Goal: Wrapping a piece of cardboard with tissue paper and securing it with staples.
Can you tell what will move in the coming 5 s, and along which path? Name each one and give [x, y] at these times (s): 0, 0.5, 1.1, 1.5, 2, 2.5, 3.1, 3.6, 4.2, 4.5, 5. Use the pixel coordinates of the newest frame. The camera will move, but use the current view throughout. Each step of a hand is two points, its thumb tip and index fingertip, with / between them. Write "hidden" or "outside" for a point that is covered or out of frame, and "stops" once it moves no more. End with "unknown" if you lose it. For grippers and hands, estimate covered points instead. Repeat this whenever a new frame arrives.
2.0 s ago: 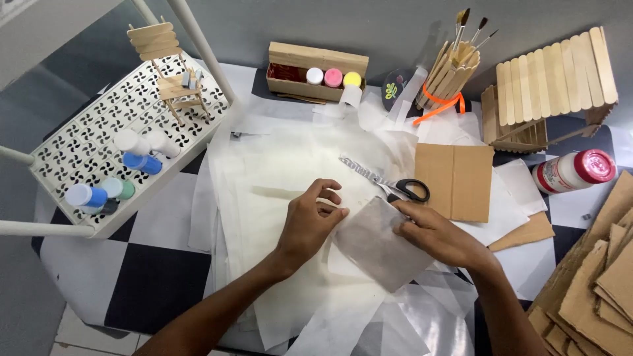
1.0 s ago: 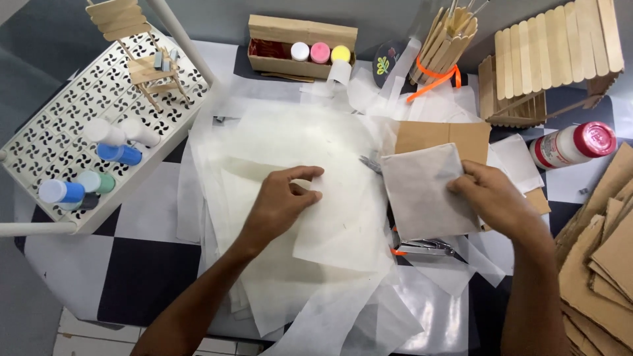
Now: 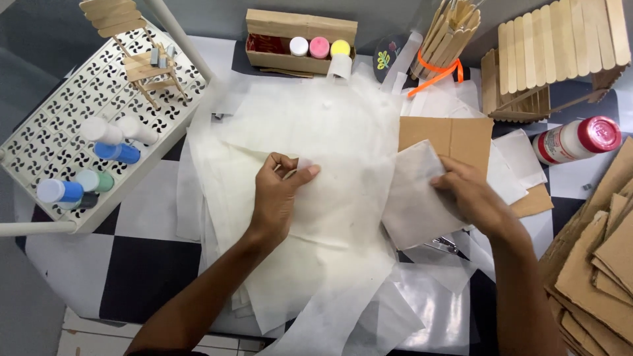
tissue-wrapped cardboard square: [420, 196] [449, 211] [396, 174] [349, 187] [344, 191] [343, 186] [346, 186] [345, 187] stops
white tissue paper sheet: [326, 158] [325, 169] [301, 182] [304, 189] [301, 184] stops
left hand: [315, 168]/[287, 172] [319, 175]/[296, 168] [313, 190]/[292, 148] [312, 209]/[312, 169] [309, 210]/[309, 161] [310, 210]/[309, 161] [306, 210]/[314, 162] [309, 210]/[316, 165] [310, 210]/[315, 165] [305, 211]/[316, 164] [303, 210]/[321, 168]
right hand: [437, 180]/[418, 172] [473, 194]/[455, 200] [424, 176]/[415, 157] [378, 181]/[382, 154] [367, 177]/[367, 162] [332, 224]/[347, 186] [335, 225]/[347, 184] [334, 224]/[345, 189] [342, 223]/[346, 191] [345, 223]/[347, 193] [365, 217]/[348, 193]

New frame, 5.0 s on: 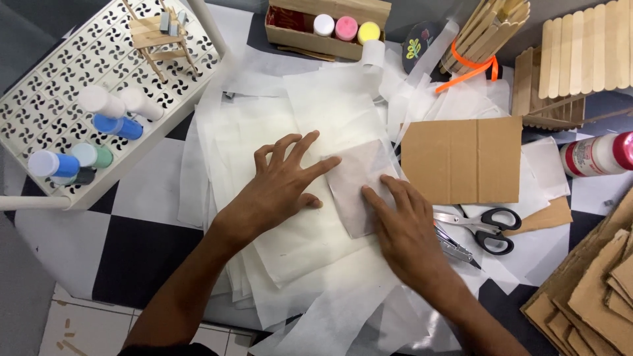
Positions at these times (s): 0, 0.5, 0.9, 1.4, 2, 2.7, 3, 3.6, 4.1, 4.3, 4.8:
left hand: [314, 203]/[338, 161] [321, 205]/[330, 185] [318, 209]/[332, 186] [316, 211]/[333, 184] [318, 204]/[333, 181] [314, 162]/[310, 137] [319, 172]/[317, 144] [311, 199]/[317, 174] [307, 208]/[324, 200] [306, 204]/[321, 199] [321, 193]/[317, 182]
right hand: [379, 216]/[362, 190] [377, 215]/[367, 192] [376, 217]/[368, 191] [377, 219]/[368, 194] [349, 234]/[368, 193] [351, 234]/[370, 194] [351, 234]/[370, 194] [353, 230]/[366, 192] [353, 231]/[358, 190] [357, 232]/[365, 187] [377, 208]/[421, 157]

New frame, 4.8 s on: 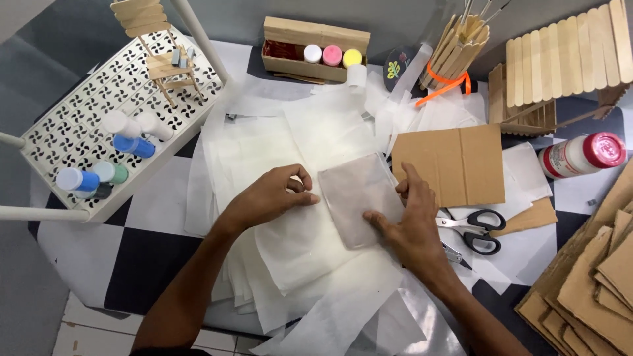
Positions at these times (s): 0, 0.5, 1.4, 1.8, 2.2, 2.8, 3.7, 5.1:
tissue-wrapped cardboard square: [361, 200] [406, 181] [360, 202] [423, 171] [391, 203] [368, 236] [356, 191] [354, 195]
white tissue paper sheet: [318, 183] [328, 189] [326, 156] [318, 153] [300, 137] [320, 136] [322, 146] [316, 149]
left hand: [313, 200]/[311, 190] [311, 204]/[316, 194] [324, 181]/[328, 181] [314, 172]/[324, 180] [327, 171]/[336, 172] [318, 158]/[340, 157] [331, 172]/[333, 166] [349, 187]/[334, 175]
right hand: [367, 214]/[405, 165] [427, 186]/[439, 166] [375, 209]/[393, 172] [445, 185]/[467, 165] [410, 219]/[421, 189] [404, 230]/[394, 221] [388, 196]/[386, 174] [373, 208]/[381, 190]

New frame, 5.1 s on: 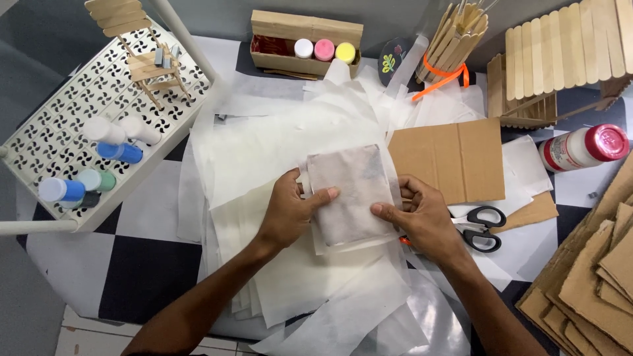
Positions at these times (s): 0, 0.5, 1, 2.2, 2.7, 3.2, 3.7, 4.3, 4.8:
tissue-wrapped cardboard square: [351, 196] [348, 200] [344, 207] [341, 210] [343, 218] [349, 236] [347, 230] [324, 198] [323, 200]
white tissue paper sheet: [312, 148] [309, 148] [303, 153] [306, 153] [312, 153] [328, 170] [333, 165] [310, 141] [305, 139]
black-handled scissors: [459, 222] [459, 222] [459, 222] [459, 222] [459, 222] [459, 222] [459, 222] [443, 215] [449, 189]
left hand: [346, 189]/[330, 176] [327, 177]/[321, 181] [337, 171]/[343, 182] [336, 170]/[337, 194] [342, 177]/[344, 197] [348, 203]/[339, 226] [351, 193]/[346, 209] [317, 166]/[299, 183] [319, 172]/[298, 185]
right hand: [371, 209]/[379, 189] [372, 214]/[377, 192] [363, 224]/[368, 197] [373, 222]/[370, 200] [376, 219]/[373, 197] [376, 213]/[378, 200] [376, 207]/[377, 189] [454, 228]/[444, 215] [460, 203]/[454, 191]

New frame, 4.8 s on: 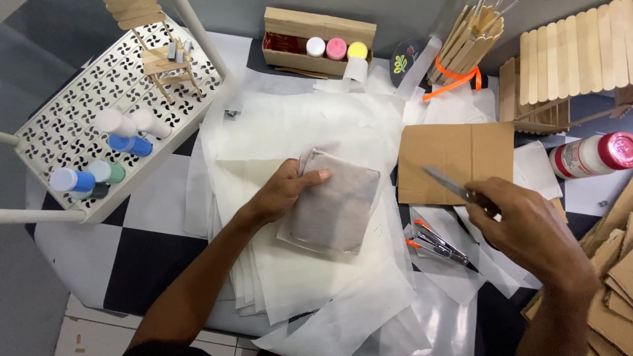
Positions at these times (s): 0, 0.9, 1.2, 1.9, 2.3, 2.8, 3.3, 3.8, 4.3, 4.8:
tissue-wrapped cardboard square: [332, 201] [322, 201] [321, 202] [314, 205] [321, 212] [321, 213] stops
white tissue paper sheet: [316, 138] [307, 137] [304, 135] [304, 119] [317, 130] stops
black-handled scissors: [465, 194] [428, 184] [429, 188] [443, 201] [415, 205] [413, 208] [416, 207] [413, 209] [408, 208] [406, 209]
left hand: [329, 172]/[307, 184] [323, 170]/[307, 182] [322, 170]/[297, 178] [307, 169]/[318, 153] [319, 182]/[295, 194] [318, 183]/[331, 144] [320, 184]/[336, 156] [319, 184]/[331, 147] [323, 189]/[301, 199] [321, 188]/[336, 154]
right hand: [470, 208]/[464, 196] [443, 214]/[431, 180] [438, 219]/[443, 188] [455, 237]/[432, 201] [434, 247]/[416, 207] [435, 251]/[417, 215] [437, 251]/[419, 212] [434, 250]/[421, 223] [428, 249]/[415, 222] [427, 249]/[414, 224]

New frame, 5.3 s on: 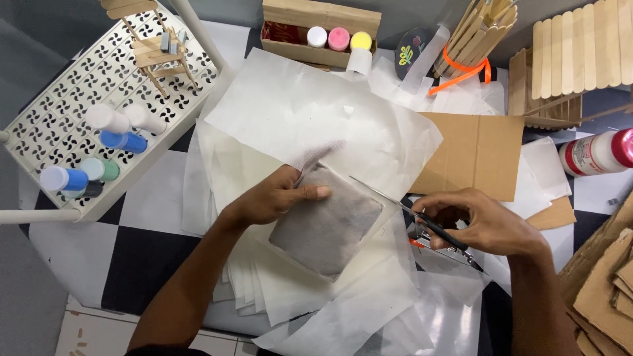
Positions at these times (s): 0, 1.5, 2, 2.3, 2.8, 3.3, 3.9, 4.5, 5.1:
tissue-wrapped cardboard square: [325, 222] [332, 234] [334, 241] [335, 248] [335, 253] [336, 257] [351, 220] [367, 209] [419, 195]
white tissue paper sheet: [327, 131] [337, 142] [336, 151] [345, 160] [343, 170] [343, 174] [321, 148] [312, 149] [331, 148]
black-handled scissors: [405, 208] [395, 207] [397, 209] [396, 211] [396, 213] [398, 213] [416, 185] [432, 168] [479, 146]
left hand: [326, 189]/[337, 145] [337, 203]/[356, 157] [343, 215]/[298, 209] [345, 222]/[306, 221] [347, 226]/[310, 224] [351, 230]/[306, 221] [344, 188]/[336, 204] [354, 177]/[352, 199] [345, 174]/[353, 172]
right hand: [425, 249]/[413, 222] [413, 245]/[416, 230] [411, 244]/[415, 238] [412, 247]/[424, 238] [413, 246]/[402, 214] [418, 247]/[405, 211] [428, 223]/[416, 193] [396, 209]/[418, 178] [447, 180]/[466, 153]

